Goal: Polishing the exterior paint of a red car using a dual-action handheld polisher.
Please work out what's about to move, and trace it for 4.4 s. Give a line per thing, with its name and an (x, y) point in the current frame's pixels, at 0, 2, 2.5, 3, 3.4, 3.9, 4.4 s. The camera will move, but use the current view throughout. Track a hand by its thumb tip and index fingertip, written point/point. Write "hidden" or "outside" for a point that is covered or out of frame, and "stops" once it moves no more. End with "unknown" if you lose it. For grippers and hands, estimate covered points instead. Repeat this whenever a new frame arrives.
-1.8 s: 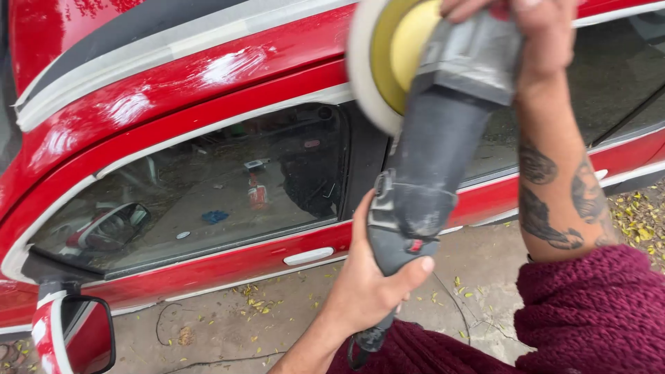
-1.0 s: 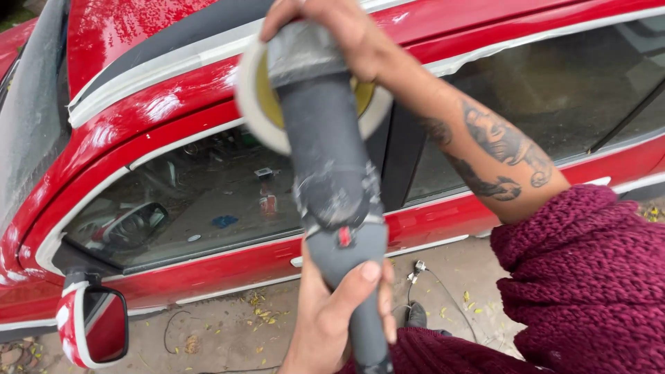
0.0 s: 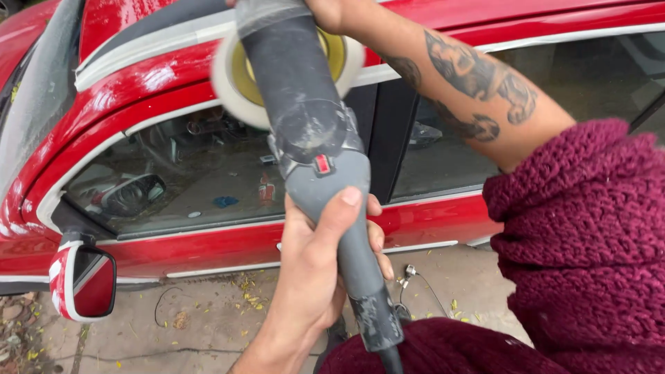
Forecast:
grey handheld polisher with yellow and white pad: (303, 104) (519, 93) (334, 79) outside outside outside outside
left hand: (350, 193)/(335, 173) (527, 212)/(481, 155) (380, 181)/(312, 134) (317, 73)/(248, 35) (316, 52)/(240, 17) (309, 61)/(228, 33) (308, 62)/(232, 31)

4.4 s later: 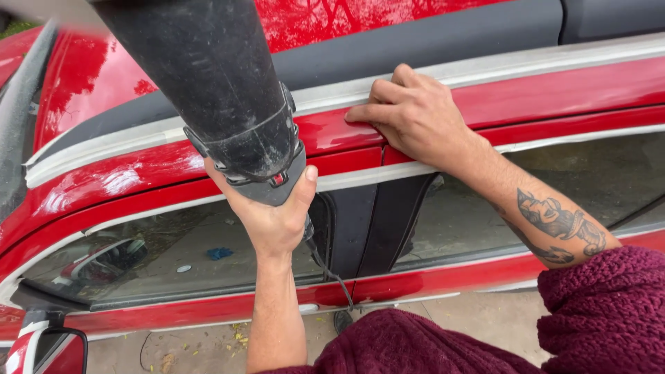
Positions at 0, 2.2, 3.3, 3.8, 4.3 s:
grey handheld polisher with yellow and white pad: (218, 83) (498, 240) (217, 283) (468, 257) (329, 268)
left hand: (306, 175)/(215, 144) outside/(420, 269) outside/(270, 353) outside/(437, 314) outside/(372, 372)
right hand: (373, 122)/(354, 114) (581, 188)/(515, 147) (177, 229)/(158, 222) unknown

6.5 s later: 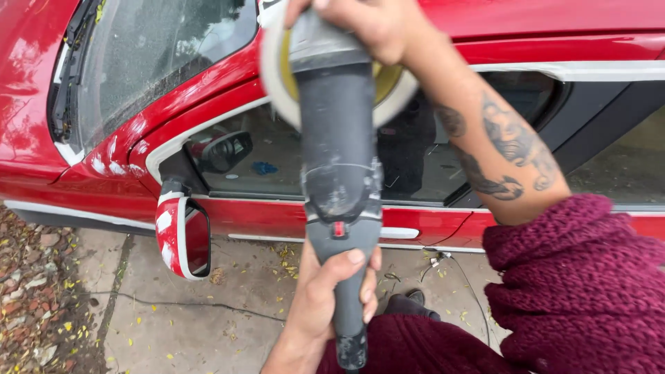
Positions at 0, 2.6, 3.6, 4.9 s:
grey handheld polisher with yellow and white pad: (336, 130) (250, 128) (181, 146) (332, 115)
left hand: (359, 256)/(356, 222) (257, 249)/(276, 220) (183, 257)/(218, 241) (308, 241)/(319, 188)
right hand: (322, 5)/(295, 19) (221, 14)/(206, 30) (138, 51)/(136, 68) outside/(328, 6)

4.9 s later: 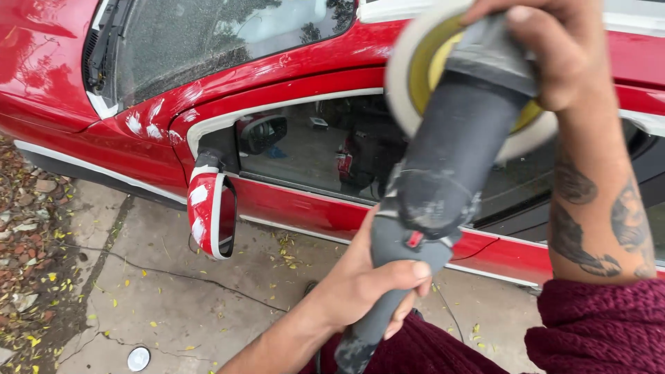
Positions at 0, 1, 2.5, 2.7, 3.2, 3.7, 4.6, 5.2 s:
grey handheld polisher with yellow and white pad: (460, 140) (276, 180) outside outside (481, 162) (307, 161) (434, 167) outside
left hand: (420, 268)/(412, 207) (292, 267)/(308, 250) outside/(647, 211) (655, 291)/(612, 208) (443, 257)/(425, 202) (317, 250)/(328, 234) (419, 261)/(413, 239) (610, 292)/(571, 216)
right hand: (520, 26)/(477, 25) (250, 115)/(240, 110) outside outside (564, 97)/(523, 81) (294, 99)/(281, 91) (478, 104)/(450, 94) outside

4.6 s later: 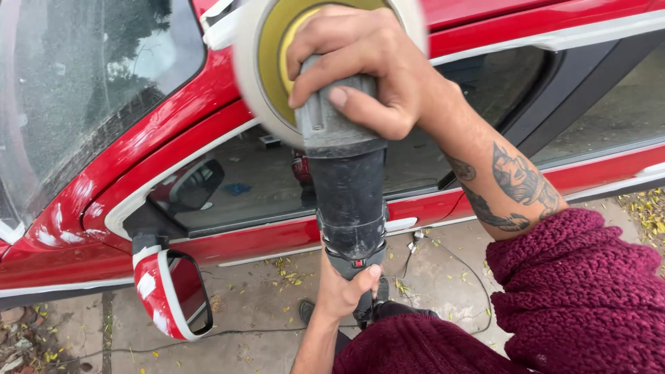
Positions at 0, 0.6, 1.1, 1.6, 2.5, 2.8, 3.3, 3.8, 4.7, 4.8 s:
grey handheld polisher with yellow and white pad: (346, 171) (609, 103) (635, 78) (336, 157) (40, 274) (51, 254) (75, 215) outside (4, 237) (8, 233)
left hand: (378, 265)/(368, 239) (568, 222)/(509, 154) (612, 205)/(516, 125) (331, 284)/(283, 208) (87, 357)/(88, 319) (88, 348)/(92, 301) (63, 336)/(89, 261) (10, 360)/(32, 307) (4, 330)/(41, 266) (4, 326)/(43, 263)
right hand: (344, 103)/(312, 102) outside unknown

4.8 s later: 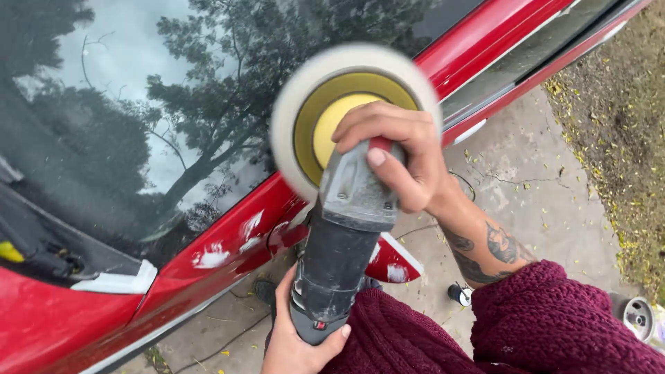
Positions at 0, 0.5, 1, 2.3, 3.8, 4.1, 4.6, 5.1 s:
grey handheld polisher with yellow and white pad: (346, 229) (508, 87) (356, 234) outside outside outside (86, 349) (63, 343)
left hand: (343, 328)/(297, 266) (461, 233)/(396, 156) (322, 348)/(290, 271) outside outside outside outside outside
right hand: (371, 157)/(348, 148) (574, 4)/(526, 6) unknown

